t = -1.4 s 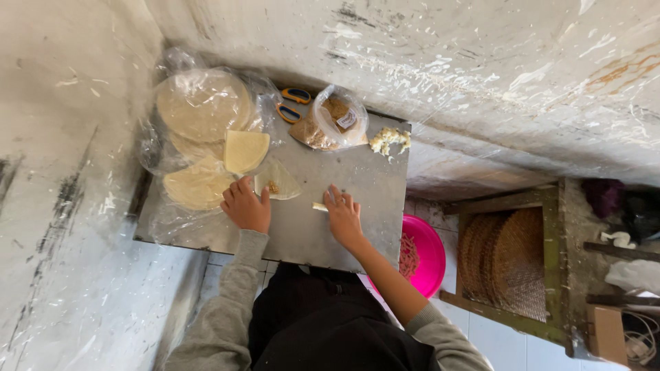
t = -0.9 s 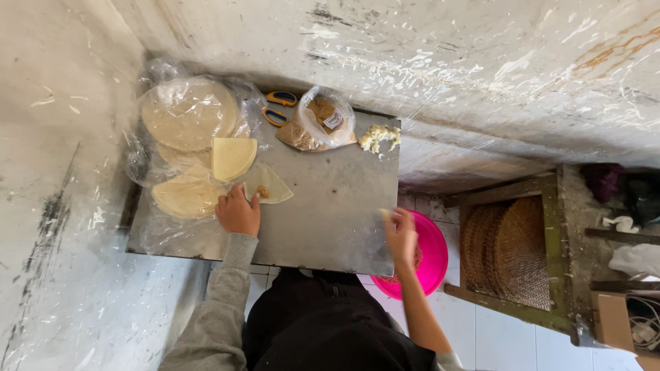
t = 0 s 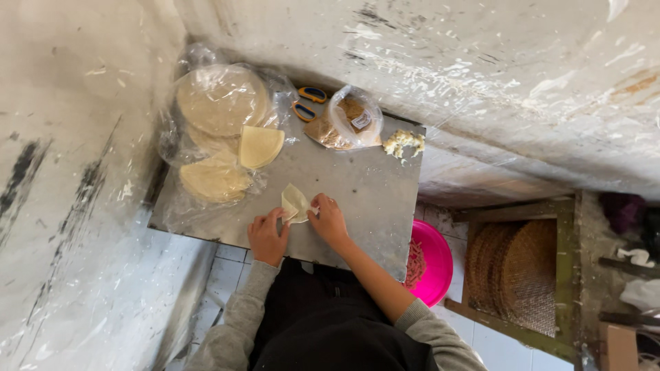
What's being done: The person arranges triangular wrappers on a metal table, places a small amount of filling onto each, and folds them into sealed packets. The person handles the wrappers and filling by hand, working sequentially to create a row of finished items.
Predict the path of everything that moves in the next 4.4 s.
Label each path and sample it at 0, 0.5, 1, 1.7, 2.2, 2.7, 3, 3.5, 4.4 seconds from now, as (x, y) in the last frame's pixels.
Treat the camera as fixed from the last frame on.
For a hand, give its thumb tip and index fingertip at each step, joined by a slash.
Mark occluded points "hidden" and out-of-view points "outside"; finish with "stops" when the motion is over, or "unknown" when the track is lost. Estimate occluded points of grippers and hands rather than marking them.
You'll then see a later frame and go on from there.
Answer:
triangular wrapper with filling: (295, 205) (293, 203) (295, 205) (299, 200) (296, 195) (294, 195) (298, 208) (285, 208) (441, 238)
left hand: (287, 223)/(281, 210) (293, 226)/(283, 210) (286, 224)/(288, 214) (296, 204)/(287, 203) (291, 202)/(287, 200) (290, 201)/(288, 200) (293, 208)/(286, 208) (279, 209)/(267, 200) (248, 150)/(225, 143)
right hand: (309, 212)/(315, 202) (296, 214)/(299, 201) (305, 225)/(295, 212) (304, 203)/(307, 198) (301, 201)/(301, 198) (300, 202)/(298, 197) (302, 211)/(302, 210) (299, 219)/(292, 199) (443, 236)/(446, 238)

